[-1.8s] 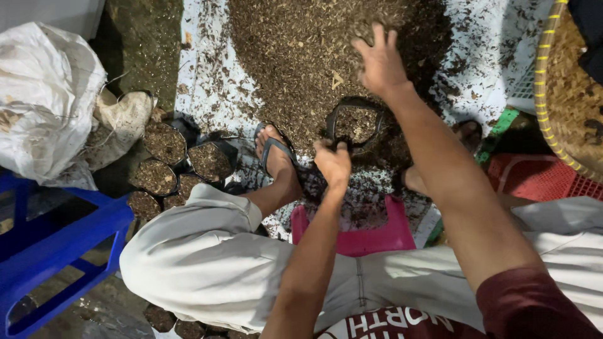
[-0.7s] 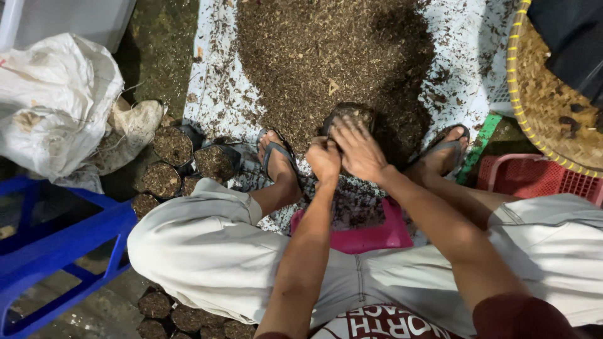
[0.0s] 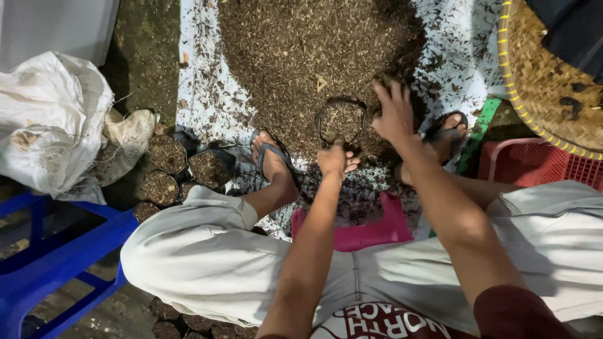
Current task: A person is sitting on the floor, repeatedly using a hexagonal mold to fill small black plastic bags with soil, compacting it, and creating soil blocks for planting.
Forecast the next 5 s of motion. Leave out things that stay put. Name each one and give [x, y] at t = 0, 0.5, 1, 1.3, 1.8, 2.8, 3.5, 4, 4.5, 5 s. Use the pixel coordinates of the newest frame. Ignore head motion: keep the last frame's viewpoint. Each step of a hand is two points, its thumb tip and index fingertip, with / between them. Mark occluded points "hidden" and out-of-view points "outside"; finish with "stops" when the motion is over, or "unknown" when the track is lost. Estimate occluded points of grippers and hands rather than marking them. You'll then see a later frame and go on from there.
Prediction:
soil-filled black polybag: [341, 122] [342, 123] [340, 121] [340, 121] [343, 123] [340, 123] [348, 121] [342, 127] [382, 120] outside
left hand: [342, 142]/[344, 152] [342, 147]/[342, 150] [331, 148]/[329, 145] [327, 138]/[323, 142] [319, 134]/[319, 135] [329, 136]/[312, 123] [328, 133]/[312, 122] [331, 130]/[310, 119] [364, 118]/[344, 99] outside
right hand: [376, 124]/[369, 94] [368, 123]/[363, 113] [341, 151]/[330, 131] [333, 150]/[336, 118] [331, 163]/[326, 130] [336, 140]/[342, 113] [336, 155]/[333, 124] [347, 120]/[359, 110] [398, 114]/[414, 107] outside

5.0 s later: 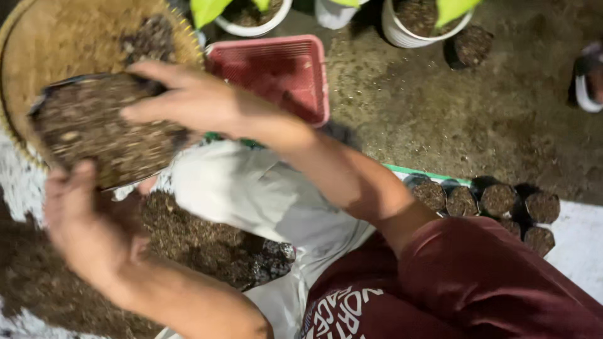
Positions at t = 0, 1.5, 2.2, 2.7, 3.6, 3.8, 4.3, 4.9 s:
soil-filled black polybag: [106, 130] [436, 70] stops
empty black polybag: hidden hidden hidden hidden [120, 110] [104, 122] [62, 123] [122, 125]
stack of flat black polybags: [110, 132] [110, 132] [110, 132] [110, 132] [110, 132] [110, 132] [68, 155] [88, 145]
left hand: [97, 175]/[82, 164] [367, 145]/[350, 140] [355, 136]/[341, 121] outside [122, 331]/[118, 330] [118, 326]/[116, 322] [125, 285]/[124, 280] [106, 143]/[121, 147]
right hand: [131, 122]/[133, 75] [445, 80]/[453, 79] [365, 120]/[364, 123] [144, 227]/[145, 229] [130, 131]/[128, 133] [105, 135]/[106, 116] [46, 125]/[59, 125] [103, 121]/[109, 116]

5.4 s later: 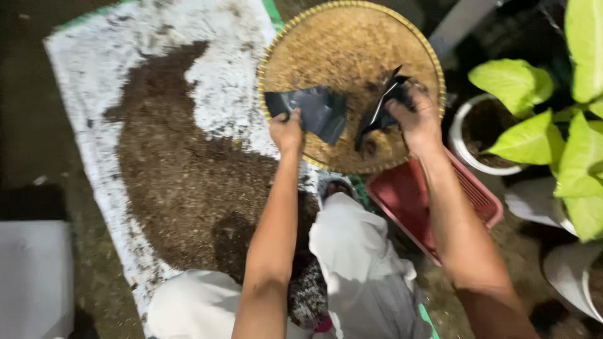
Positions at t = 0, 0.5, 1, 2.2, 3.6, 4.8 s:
empty black polybag: [384, 105] [213, 191] [182, 224] [167, 206] [151, 202] [154, 212]
left hand: [301, 103]/[291, 112] [205, 196]/[205, 189] [179, 239]/[173, 240] [145, 235]/[136, 240] [137, 217]/[135, 225] [140, 228]/[124, 233]
right hand: [386, 102]/[388, 99] [211, 203]/[225, 195] [192, 245]/[196, 222] [204, 187]/[192, 185] [193, 193]/[179, 192] [197, 193]/[188, 199]

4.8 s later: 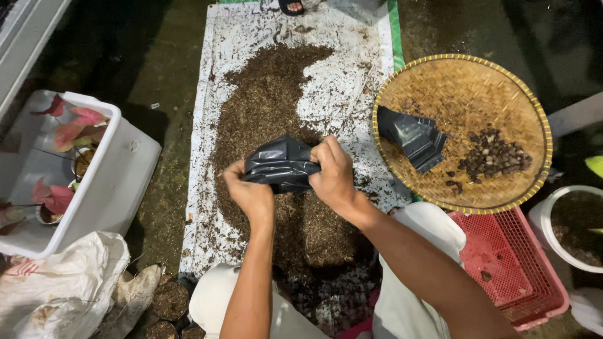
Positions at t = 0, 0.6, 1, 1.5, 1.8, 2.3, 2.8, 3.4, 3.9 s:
empty black polybag: [281, 165] [277, 166] [279, 166] [289, 167] [299, 173] [296, 176] [293, 178] [280, 179] [289, 176]
left hand: [262, 174]/[252, 172] [262, 169]/[261, 170] [261, 168]/[265, 176] [272, 173]/[272, 186] [275, 184]/[277, 193] [277, 189]/[271, 188] [282, 191]/[271, 181] [256, 190]/[254, 184] [262, 194]/[262, 182]
right hand: [317, 165]/[316, 165] [307, 171]/[304, 165] [307, 163]/[309, 168] [307, 161]/[316, 169] [321, 158]/[324, 166] [323, 166]/[323, 166] [316, 180]/[307, 169] [315, 186]/[305, 173] [315, 177]/[308, 169]

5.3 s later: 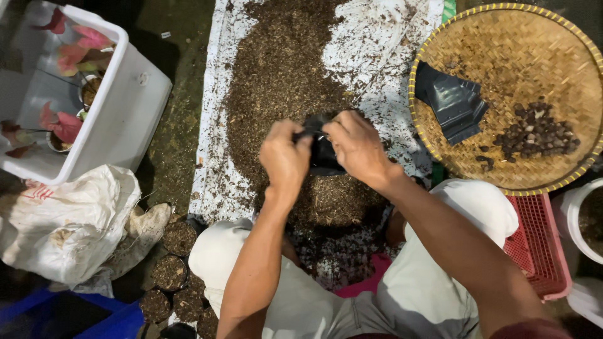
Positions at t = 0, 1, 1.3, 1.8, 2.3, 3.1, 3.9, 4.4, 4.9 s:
empty black polybag: [319, 144] [292, 120] [293, 115] [315, 132] [318, 133] [305, 122] [310, 123] [308, 124] [289, 111]
left hand: [305, 145]/[298, 141] [265, 115]/[273, 117] [283, 116]/[287, 110] [328, 149]/[325, 151] [316, 130]/[325, 131] [297, 128]/[311, 132] [288, 119]/[305, 127] [307, 126]/[307, 125] [275, 120]/[286, 125]
right hand: [339, 141]/[329, 143] [332, 153]/[334, 151] [319, 155]/[332, 137] [333, 140]/[327, 136] [336, 137]/[332, 141] [332, 152]/[339, 142] [341, 136]/[334, 137] [336, 138]/[327, 142] [327, 149]/[340, 141]

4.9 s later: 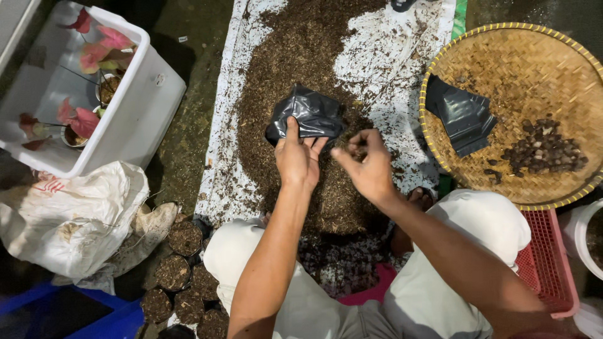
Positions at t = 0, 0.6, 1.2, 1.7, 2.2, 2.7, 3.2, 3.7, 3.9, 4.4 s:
empty black polybag: [306, 115] [315, 117] [318, 125] [323, 129] [330, 128] [333, 131] [327, 120] [322, 117] [325, 119] [321, 124]
left hand: [293, 123]/[302, 129] [303, 126]/[315, 132] [281, 117]/[297, 127] [315, 131]/[319, 133] [318, 127]/[317, 139] [323, 139]/[319, 142] [299, 127]/[301, 132] [317, 127]/[323, 127] [326, 133]/[329, 131] [297, 128]/[300, 126]
right hand: [341, 154]/[354, 146] [347, 140]/[352, 137] [344, 150]/[335, 152] [336, 150]/[338, 159] [349, 141]/[344, 146] [349, 141]/[351, 160] [358, 134]/[357, 143] [351, 147]/[354, 138] [367, 142]/[365, 134] [353, 147]/[343, 142]

